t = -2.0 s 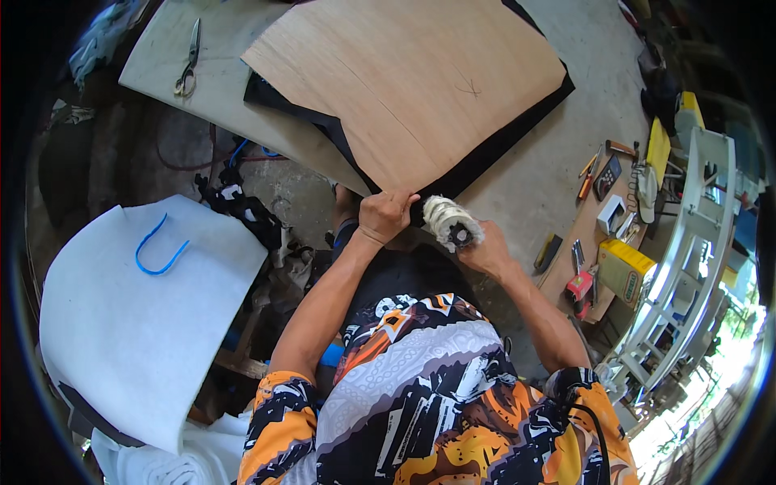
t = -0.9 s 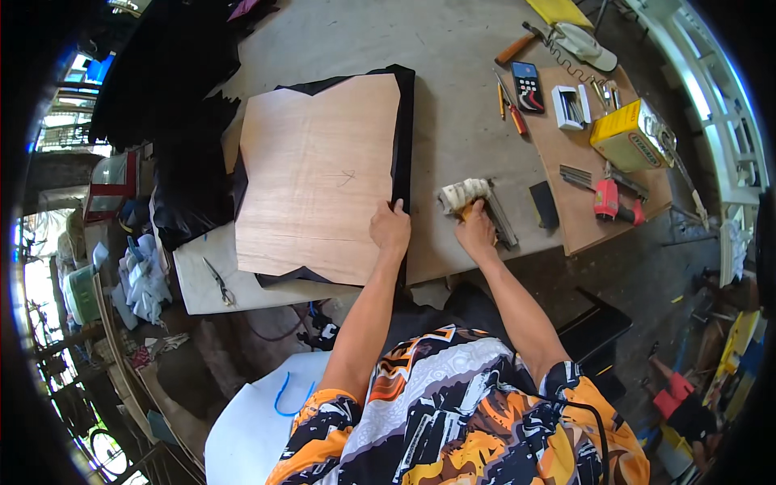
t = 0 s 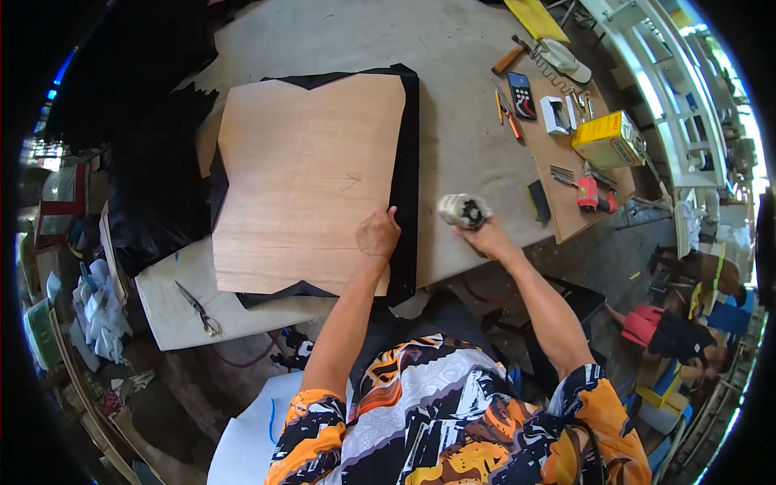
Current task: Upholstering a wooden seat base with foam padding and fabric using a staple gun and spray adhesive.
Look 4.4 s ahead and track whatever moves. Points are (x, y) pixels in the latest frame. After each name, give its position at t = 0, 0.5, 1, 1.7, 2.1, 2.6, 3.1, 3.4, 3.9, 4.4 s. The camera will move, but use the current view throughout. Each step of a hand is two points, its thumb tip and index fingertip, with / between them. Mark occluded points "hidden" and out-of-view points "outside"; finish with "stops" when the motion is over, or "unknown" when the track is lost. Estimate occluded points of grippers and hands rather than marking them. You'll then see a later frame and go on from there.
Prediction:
plywood seat base with blue foam and black fabric: (315, 184) (313, 185) (314, 186) (315, 188) (313, 183) (314, 176) (269, 136) (258, 176) (287, 133) (258, 134)
yellow pneumatic staple gun wrapped in white tape: (464, 213) (421, 199) (420, 236) (423, 283) (509, 194) (513, 200) stops
left hand: (390, 207)/(385, 212) (394, 208)/(388, 212) (392, 208)/(386, 212) (392, 208)/(385, 211) (360, 218)/(356, 211) (224, 201)/(221, 202) (154, 203)/(136, 129) (170, 248)/(141, 177) (209, 301)/(170, 283) (192, 434)/(187, 407)
right hand: (455, 228)/(458, 206) (422, 216)/(423, 192) (427, 253)/(425, 235) (431, 296)/(431, 284) (495, 213)/(515, 200) (385, 227)/(409, 226) (333, 295)/(308, 283) (450, 154)/(472, 122) outside/(337, 4) (252, 246)/(254, 214)

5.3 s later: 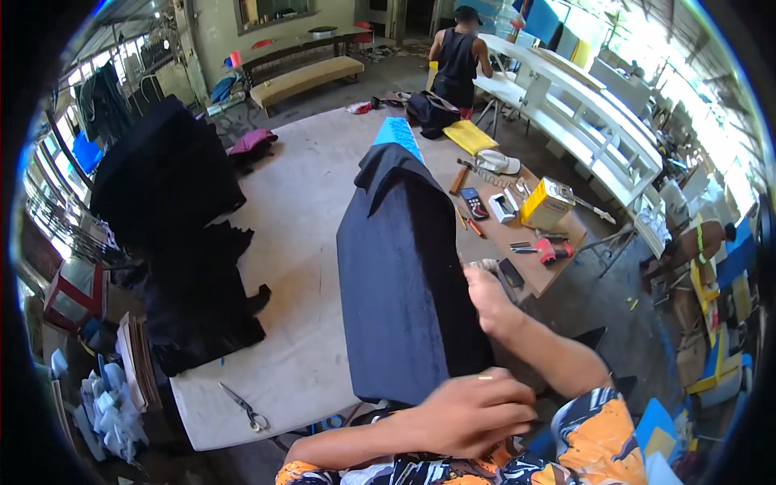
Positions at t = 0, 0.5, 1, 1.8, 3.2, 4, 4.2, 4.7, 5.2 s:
plywood seat base with blue foam and black fabric: (406, 273) (386, 289) (332, 314) (453, 290) (436, 267) (411, 292) (426, 289) (398, 297) (367, 288)
left hand: (511, 422)/(517, 413) (392, 353)/(370, 314) (394, 385)/(395, 330) (368, 344)/(356, 316) (461, 191)/(462, 207) (440, 207)/(444, 222) (452, 210)/(456, 227) (409, 181)/(413, 200) (428, 202)/(421, 213)
right hand: (450, 267)/(433, 276) (411, 273)/(401, 297) (373, 322)/(396, 343) (511, 254)/(501, 240) (472, 176)/(469, 175) (463, 193)/(462, 199) (477, 262)/(466, 264) (393, 261)/(378, 257) (404, 257)/(385, 260)

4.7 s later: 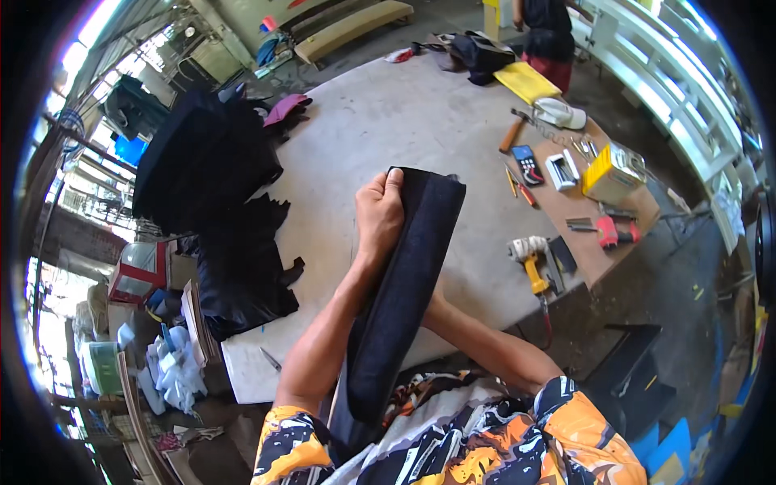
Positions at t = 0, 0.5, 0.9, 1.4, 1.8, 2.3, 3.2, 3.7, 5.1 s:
plywood seat base with blue foam and black fabric: (400, 297) (374, 285) (380, 312) (381, 308) (384, 304) (382, 303) (384, 302) (383, 307) (378, 308)
yellow pneumatic staple gun wrapped in white tape: (532, 259) (532, 259) (532, 259) (535, 259) (503, 268) (494, 260) (484, 275) (525, 256) (515, 288)
left hand: (400, 170)/(408, 192) (446, 181)/(437, 195) (466, 251)/(459, 256) (457, 245)/(452, 250) (459, 245)/(454, 251) (462, 245)/(457, 250) (464, 243)/(457, 249) (472, 259)/(461, 259) (484, 340)/(475, 340)
right hand: (406, 250)/(394, 242) (427, 239)/(408, 241) (476, 290)/(458, 297) (530, 282)/(541, 265) (503, 290)/(504, 279) (492, 279)/(494, 269) (485, 293)/(488, 284) (523, 274)/(535, 268) (574, 224)/(573, 222)

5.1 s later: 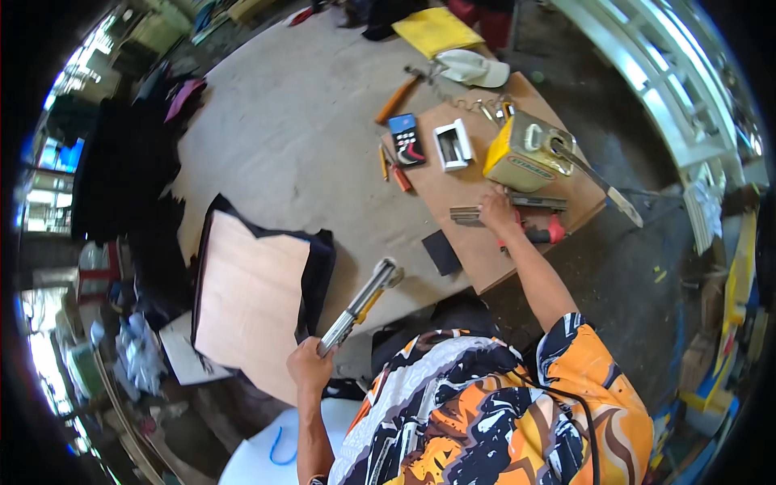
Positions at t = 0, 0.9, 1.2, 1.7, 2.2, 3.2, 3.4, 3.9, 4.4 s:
plywood seat base with blue foam and black fabric: (258, 297) (258, 297) (258, 297) (258, 297) (262, 297) (244, 306) (228, 293) (241, 278) (245, 260)
yellow pneumatic staple gun wrapped in white tape: (367, 297) (379, 300) (368, 306) (363, 287) (409, 239) (383, 235) stops
strip of metal staples: hidden (410, 259) (385, 272) hidden hidden hidden hidden hidden hidden
left hand: (330, 351)/(319, 350) (346, 352)/(337, 352) (340, 353)/(330, 353) (351, 374)/(350, 369) (330, 273)/(312, 266) (223, 249)/(229, 253) (155, 234)/(168, 236) (220, 187)/(228, 210) (218, 157)/(223, 177)
right hand: (481, 206)/(480, 202) (425, 247)/(418, 247) (393, 268)/(391, 267) (402, 275)/(383, 271) (405, 250)/(410, 253) (265, 316)/(251, 316) (188, 357)/(188, 338) (225, 318)/(233, 302) (235, 296)/(249, 271)

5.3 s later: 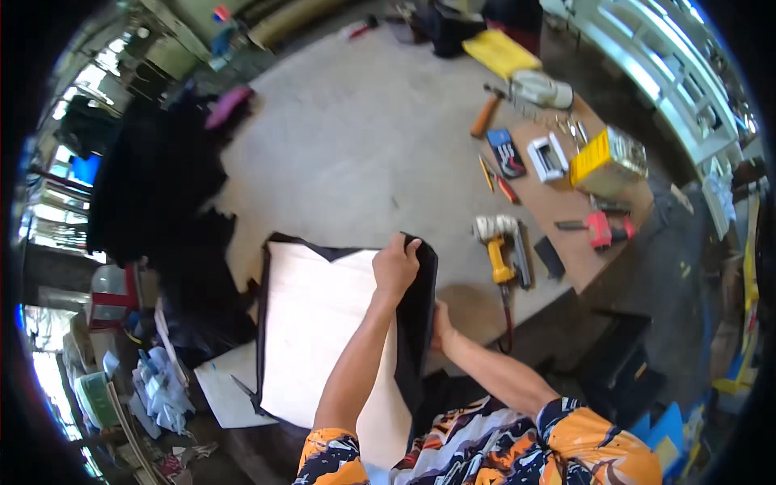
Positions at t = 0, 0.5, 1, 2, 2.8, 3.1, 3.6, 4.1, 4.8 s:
plywood seat base with blue foam and black fabric: (342, 339) (349, 330) (350, 323) (345, 322) (346, 325) (347, 335) (341, 342) (294, 343) (282, 344)
yellow pneumatic staple gun wrapped in white tape: (498, 242) (497, 238) (479, 287) (460, 282) (476, 286) (491, 242) (494, 252) stops
left hand: (410, 229)/(399, 235) (426, 253)/(417, 259) (423, 254)/(417, 261) (425, 251)/(418, 260) (427, 250)/(419, 258) (434, 254)/(419, 261) (407, 307)/(403, 312) (245, 293)/(266, 307) (267, 269)/(278, 285)
right hand: (426, 287)/(403, 293) (496, 266)/(509, 240) (485, 309)/(487, 305) (463, 302)/(462, 292) (486, 306)/(484, 297) (489, 273)/(498, 250) (442, 321)/(421, 335) (316, 441)/(287, 396) outside

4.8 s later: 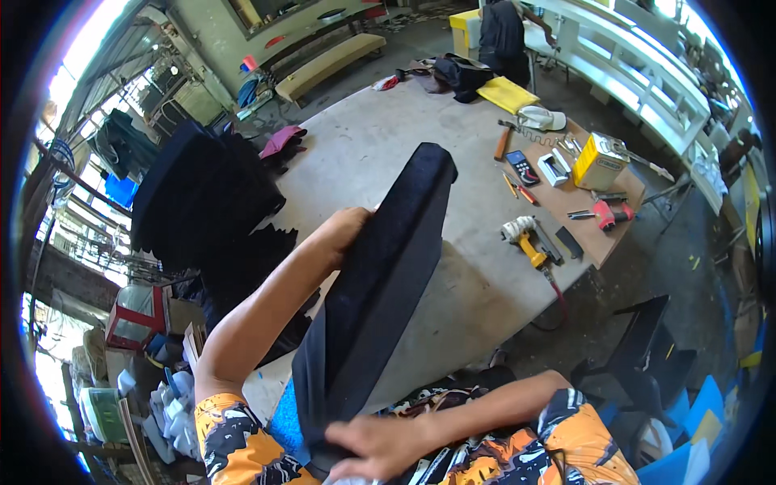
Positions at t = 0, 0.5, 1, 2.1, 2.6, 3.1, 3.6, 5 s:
plywood seat base with blue foam and black fabric: (376, 297) (377, 293) (430, 317) (435, 321) (430, 322) (427, 317) (428, 321) (430, 323)
yellow pneumatic staple gun wrapped in white tape: (526, 238) (526, 238) (526, 238) (521, 235) (529, 240) (499, 238) (499, 246) (538, 294)
left hand: (379, 220)/(385, 235) (384, 217)/(389, 233) (434, 233)/(437, 252) (471, 268)/(468, 276) (469, 270)/(468, 277) (473, 268)/(472, 274) (473, 268)/(471, 275) (491, 294)/(482, 303)
right hand: (343, 472)/(345, 452) (372, 356)/(359, 305) (449, 258)/(429, 248) (527, 252)/(529, 231) (529, 256)/(527, 249) (504, 253)/(495, 236) (503, 260)/(496, 245) (541, 312)/(537, 304)

